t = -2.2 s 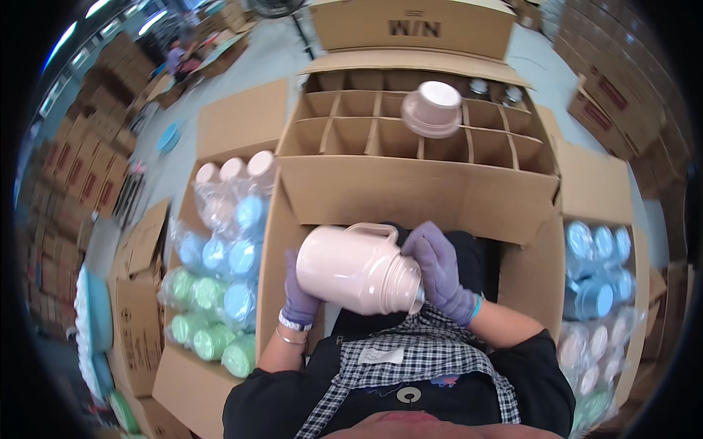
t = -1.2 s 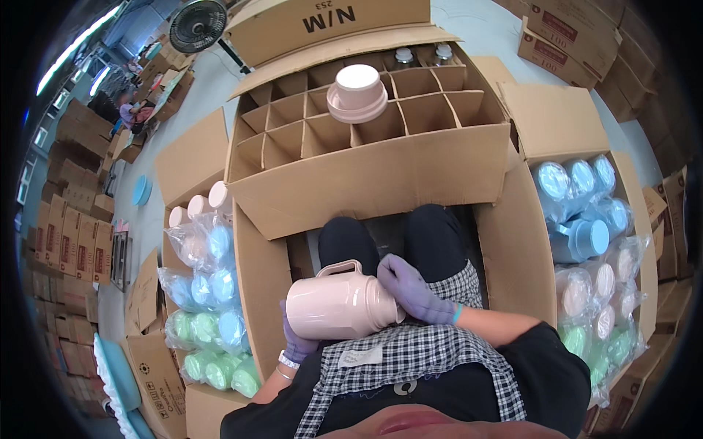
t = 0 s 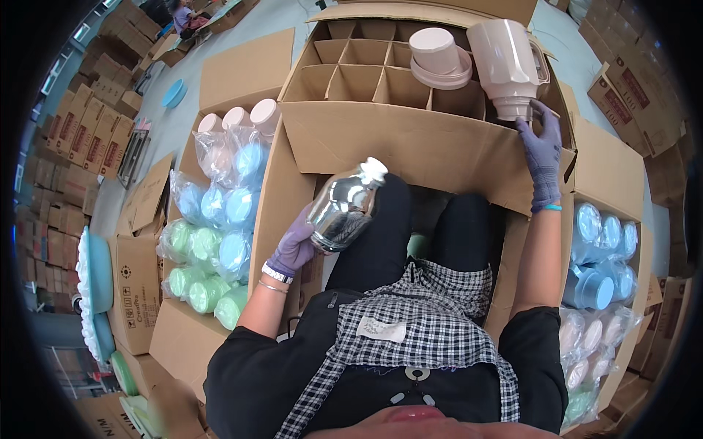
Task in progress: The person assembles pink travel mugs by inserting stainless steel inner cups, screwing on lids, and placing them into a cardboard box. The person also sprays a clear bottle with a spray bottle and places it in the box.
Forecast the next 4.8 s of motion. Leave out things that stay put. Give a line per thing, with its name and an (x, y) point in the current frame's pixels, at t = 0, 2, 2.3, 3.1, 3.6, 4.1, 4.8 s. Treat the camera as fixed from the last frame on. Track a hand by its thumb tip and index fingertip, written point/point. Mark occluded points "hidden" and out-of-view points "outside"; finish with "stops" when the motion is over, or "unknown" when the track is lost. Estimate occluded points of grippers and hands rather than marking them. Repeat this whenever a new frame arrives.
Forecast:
pink thermos shell with handle: (506, 66) (547, 89) stops
silver glass thermos liner: (346, 206) (413, 195) (430, 186) (529, 119) (529, 124) (526, 142) (497, 117)
teal spray bottle: hidden (461, 220) (480, 237) (555, 208) (556, 207) (563, 214) (528, 220)
left hand: (311, 225)/(328, 200) (385, 204)/(376, 173) (404, 193)/(395, 162) (524, 152)/(494, 80) (520, 154)/(499, 83) (500, 162)/(522, 150) (479, 125)/(464, 94)
right hand: (522, 117)/(539, 99) (460, 215)/(475, 204) (467, 237)/(488, 211) (573, 161)/(564, 141) (571, 159)/(562, 144) (573, 165)/(562, 150) (534, 199)/(540, 180)

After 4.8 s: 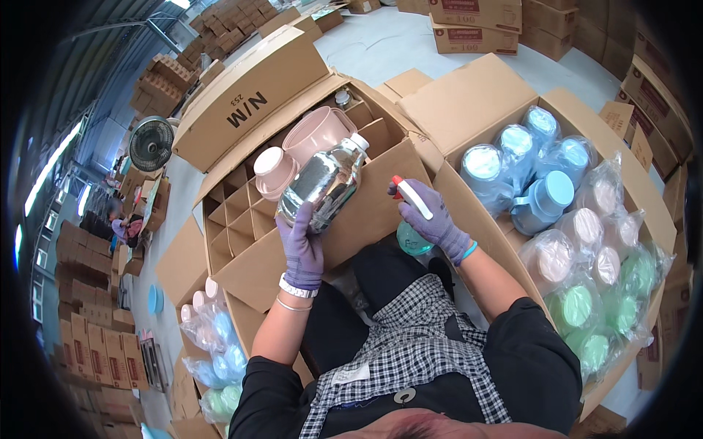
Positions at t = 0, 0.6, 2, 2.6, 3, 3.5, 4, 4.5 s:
pink thermos shell with handle: (316, 134) (316, 134) (310, 156) (310, 150) (293, 145) (288, 140) (229, 294) (282, 341)
silver glass thermos liner: (322, 184) (295, 179) (181, 221) (170, 236) (163, 238) (175, 240) (282, 261) (316, 330)
left hand: (306, 206)/(293, 190) (251, 210)/(277, 193) (175, 192)/(173, 190) (153, 218)/(153, 218) (144, 234)/(155, 233) (155, 248)/(167, 243) (223, 300)/(227, 277) (335, 343)/(304, 301)
right hand: (402, 207)/(395, 189) (406, 236)/(414, 219) (338, 175)/(358, 112) (331, 149)/(340, 105) (337, 150)/(334, 115) (344, 128)/(348, 110) (270, 288)/(230, 250) (300, 355)/(258, 315)

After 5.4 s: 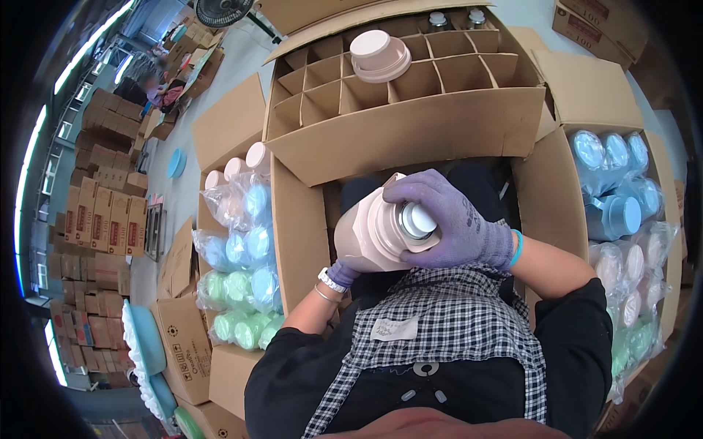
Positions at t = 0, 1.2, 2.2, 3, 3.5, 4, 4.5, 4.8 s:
pink thermos shell with handle: (376, 230) (399, 206) (433, 224) (420, 225) (420, 225) (420, 225) (420, 225) (423, 220)
silver glass thermos liner: (415, 221) hidden (442, 203) (424, 203) stops
pink cup lid: (372, 50) (372, 50) (481, 45) (475, 45) stops
pink round thermos base: (382, 65) (382, 65) (382, 65) (403, 142) (420, 175) (420, 184) (420, 145) (470, 125)
left hand: (403, 259)/(393, 201) (357, 213)/(354, 200) (451, 233)/(436, 214) (407, 188)/(388, 138) (405, 201)/(408, 164) (406, 218)/(413, 192) (376, 157)/(366, 132) (420, 234)/(400, 200)
right hand: (404, 251)/(389, 199) (425, 253)/(449, 193) (472, 49)/(486, 30) (427, 134)/(441, 120) (443, 192)/(432, 173) (440, 213)/(435, 192) (457, 147)/(444, 141) (516, 129)/(493, 117)

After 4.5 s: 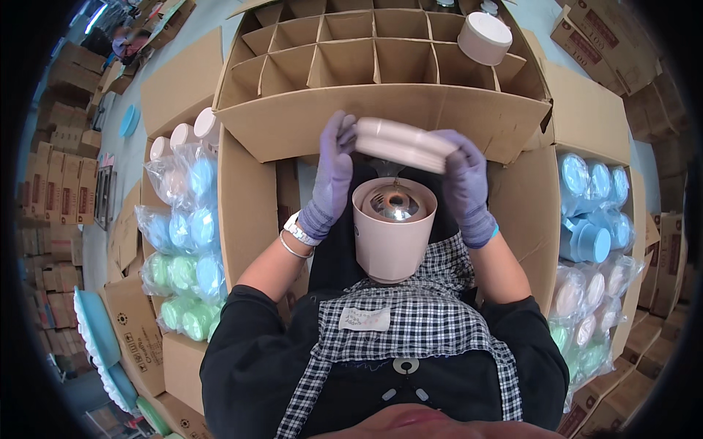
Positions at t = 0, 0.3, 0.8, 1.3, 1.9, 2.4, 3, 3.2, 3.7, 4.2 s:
pink thermos shell with handle: (392, 234) (395, 234) (392, 248) (188, 208) (314, 78) outside outside outside outside outside
silver glass thermos liner: (393, 205) (396, 202) (394, 214) (207, 137) (294, 8) hidden hidden hidden hidden outside
pink round thermos base: (403, 144) (461, 126) (416, 28) (375, 28) stops
left hand: (346, 150)/(336, 112) (386, 242)/(367, 200) (390, 267)/(384, 232) (251, 233)/(214, 194) (242, 161)/(126, 107) (398, 220)/(400, 186) stops
right hand: (447, 154)/(429, 140) (511, 141)/(485, 121) (416, 55)/(424, 36) (390, 168)/(332, 139) (393, 140)/(341, 114) (381, 49)/outside (322, 29)/outside (314, 31)/outside (329, 42)/(414, 8) (338, 63)/(411, 25)

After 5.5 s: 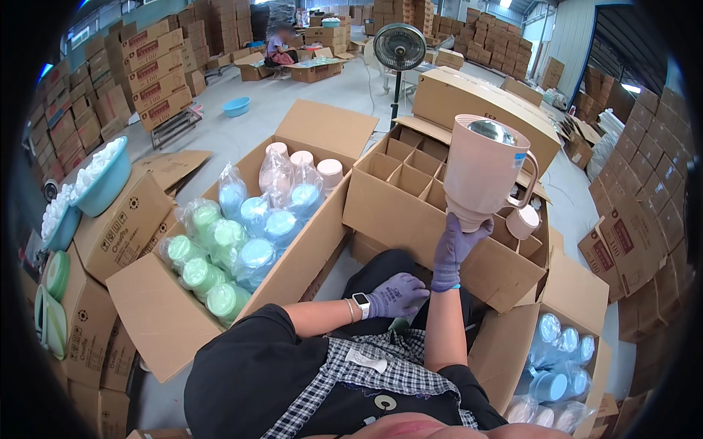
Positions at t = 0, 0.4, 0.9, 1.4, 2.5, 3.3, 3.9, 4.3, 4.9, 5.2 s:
pink thermos shell with handle: (483, 170) (456, 178) (395, 219) (383, 224) (516, 255) (502, 304) (487, 295) (491, 274) (453, 302) (450, 317)
silver glass thermos liner: (491, 132) (449, 139) (452, 215) (415, 223) (414, 178) (419, 189) stops
silver glass thermos liner: (511, 191) (511, 191) (511, 191) (511, 191) (511, 191) (511, 191) (514, 193) (528, 143) (399, 306) (394, 320)
left hand: (415, 310)/(427, 294) (395, 215)/(379, 180) (348, 208)/(379, 207) (340, 225)/(368, 220) (414, 191)/(410, 162) (493, 169)/(488, 154) (508, 206)/(506, 188) (506, 129)/(502, 109) (390, 310)/(409, 257) (374, 336)/(378, 315)
right hand: (450, 211)/(485, 210) (443, 228)/(480, 215) (425, 230)/(459, 179) (404, 228)/(430, 210) (556, 283)/(551, 270) (487, 289)/(481, 276) (477, 293)/(472, 280) (470, 283)/(485, 276) (501, 293)/(496, 284) (488, 307)/(489, 299)

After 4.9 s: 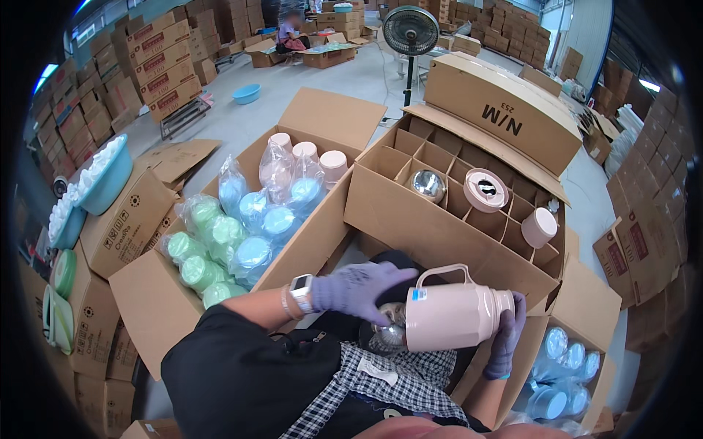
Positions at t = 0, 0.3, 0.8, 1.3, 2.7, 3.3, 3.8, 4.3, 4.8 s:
pink thermos shell with handle: (456, 315) (453, 329) (448, 332) (412, 308) (407, 292) (454, 258) (532, 187) (539, 208) (533, 203)
silver glass thermos liner: (391, 325) (391, 330) (414, 306) (443, 322) (437, 302) (460, 238) (510, 210) (558, 179) (551, 174)
left hand: (386, 322)/(410, 265) (370, 343)/(378, 320) (416, 307)/(425, 293) (404, 315)/(425, 296) (405, 311)/(424, 279) (417, 268)/(417, 230) (413, 318)/(415, 309) stops
right hand: (508, 312)/(505, 297) (494, 322)/(496, 312) (487, 352)/(493, 332) (424, 328)/(461, 285) (415, 314)/(463, 265) (469, 295)/(454, 277) (522, 242)/(516, 212) (522, 256)/(524, 229) (517, 257)/(519, 230)

